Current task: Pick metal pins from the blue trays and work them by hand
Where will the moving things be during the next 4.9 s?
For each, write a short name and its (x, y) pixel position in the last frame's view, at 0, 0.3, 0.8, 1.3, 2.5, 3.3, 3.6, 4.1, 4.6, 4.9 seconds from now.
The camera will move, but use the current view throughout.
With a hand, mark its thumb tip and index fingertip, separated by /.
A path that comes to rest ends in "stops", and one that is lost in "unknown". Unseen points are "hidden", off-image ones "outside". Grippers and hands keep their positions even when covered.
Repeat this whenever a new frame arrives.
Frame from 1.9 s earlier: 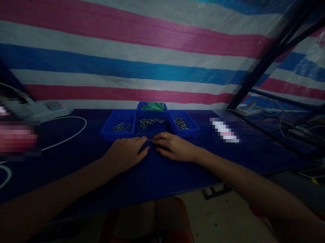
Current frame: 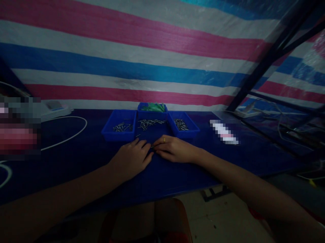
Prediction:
left hand: (151, 152)/(149, 149) (148, 147)/(146, 149) (148, 145)/(150, 143) (155, 148)/(156, 147) (153, 151)/(152, 150) (152, 151)/(151, 149) (150, 148)/(149, 147) (155, 151)/(158, 150) (150, 148)/(151, 148) (151, 154)/(151, 154)
right hand: (159, 154)/(153, 153) (159, 149)/(153, 147) (158, 148)/(156, 146) (158, 148)/(156, 148) (157, 152)/(158, 153) (158, 151)/(158, 152) (158, 150)/(158, 150) (157, 154)/(157, 154) (159, 147)/(157, 146) (159, 150)/(155, 150)

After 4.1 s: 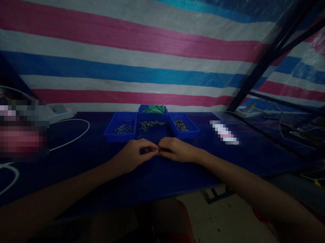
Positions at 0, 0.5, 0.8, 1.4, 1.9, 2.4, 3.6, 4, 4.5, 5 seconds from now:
left hand: (156, 152)/(159, 151) (151, 149)/(152, 148) (152, 155)/(152, 155) (157, 155)/(157, 152) (150, 150)/(150, 148) (151, 149)/(149, 149) (142, 145)/(140, 140) (150, 149)/(149, 150) (152, 152)/(153, 151) (156, 149)/(155, 146)
right hand: (158, 155)/(158, 154) (160, 147)/(158, 147) (160, 151)/(156, 150) (158, 155)/(160, 158) (157, 152)/(155, 151) (160, 148)/(160, 149) (160, 152)/(158, 150) (160, 152)/(158, 150) (158, 154)/(159, 154) (158, 151)/(157, 151)

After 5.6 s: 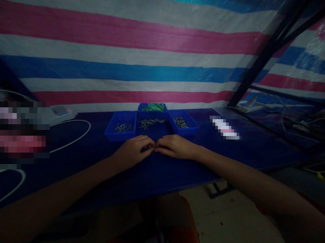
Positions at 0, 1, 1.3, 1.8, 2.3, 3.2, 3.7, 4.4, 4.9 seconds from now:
left hand: (152, 149)/(153, 149) (151, 150)/(152, 150) (154, 150)/(149, 155) (154, 152)/(149, 154) (155, 148)/(152, 149) (154, 150)/(154, 153) (125, 118)/(121, 118) (128, 121)/(130, 116) (146, 150)/(143, 152)
right hand: (156, 152)/(157, 149) (157, 155)/(156, 151) (159, 155)/(155, 151) (159, 156)/(156, 151) (159, 145)/(157, 145) (159, 152)/(157, 150) (160, 148)/(157, 148) (146, 140)/(144, 134) (155, 138)/(153, 138)

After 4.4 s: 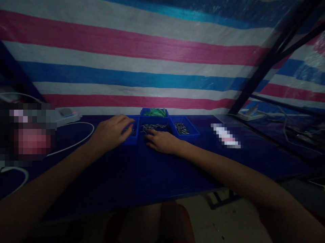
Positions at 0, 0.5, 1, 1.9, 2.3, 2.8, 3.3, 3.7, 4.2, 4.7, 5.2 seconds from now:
small silver metal pin: hidden hidden (155, 141) (155, 142) (155, 142) (154, 147) (151, 151) (155, 166) (155, 163) stops
left hand: (132, 126)/(134, 121) (147, 155)/(144, 157) (146, 152)/(144, 152) (148, 155)/(144, 152) (147, 154)/(147, 149) (148, 154)/(147, 149) (148, 155)/(145, 155) (151, 167)/(147, 168) (150, 167)/(146, 167) stops
right hand: (148, 145)/(145, 139) (156, 143)/(154, 143) (161, 139)/(154, 137) (158, 143)/(156, 142) (157, 143)/(157, 142) (156, 148)/(156, 147) (154, 151)/(152, 153) (148, 149)/(144, 145) (145, 151)/(142, 141) (147, 156)/(139, 144) (146, 153)/(140, 144)

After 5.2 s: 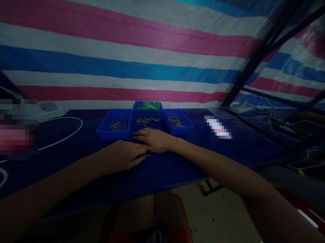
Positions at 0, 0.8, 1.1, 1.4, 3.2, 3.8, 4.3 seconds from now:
small silver metal pin: (147, 155) (147, 156) (145, 150) (146, 145) (145, 139) stops
left hand: (143, 158)/(141, 159) (142, 157)/(139, 158) (141, 151)/(137, 152) (142, 148)/(139, 149) (141, 144)/(139, 144) (141, 142)/(140, 143) (144, 143)/(147, 139)
right hand: (139, 147)/(133, 138) (145, 141)/(142, 138) (152, 134)/(147, 132) (152, 139)/(152, 140) (150, 139)/(145, 138) (149, 144)/(150, 146) (148, 144)/(148, 146)

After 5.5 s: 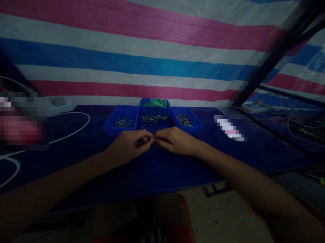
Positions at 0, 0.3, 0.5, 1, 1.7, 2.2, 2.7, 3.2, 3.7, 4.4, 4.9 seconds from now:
small silver metal pin: (152, 139) (153, 141) (151, 138) (152, 140) (145, 127) hidden hidden hidden hidden hidden hidden
left hand: (151, 142)/(152, 140) (153, 146)/(153, 142) (148, 140)/(148, 138) (148, 142)/(148, 142) (139, 131)/(139, 129) (144, 138)/(140, 138) (147, 148)/(143, 150) (146, 148)/(144, 148) (150, 144)/(146, 148) (150, 142)/(150, 141) (150, 143)/(153, 140)
right hand: (157, 143)/(158, 146) (155, 143)/(156, 147) (156, 141)/(156, 143) (158, 144)/(158, 144) (155, 138)/(151, 135) (146, 131)/(143, 131) (157, 140)/(153, 139) (160, 142)/(158, 144) (153, 141)/(153, 140) (156, 140)/(153, 141) (154, 145)/(156, 143)

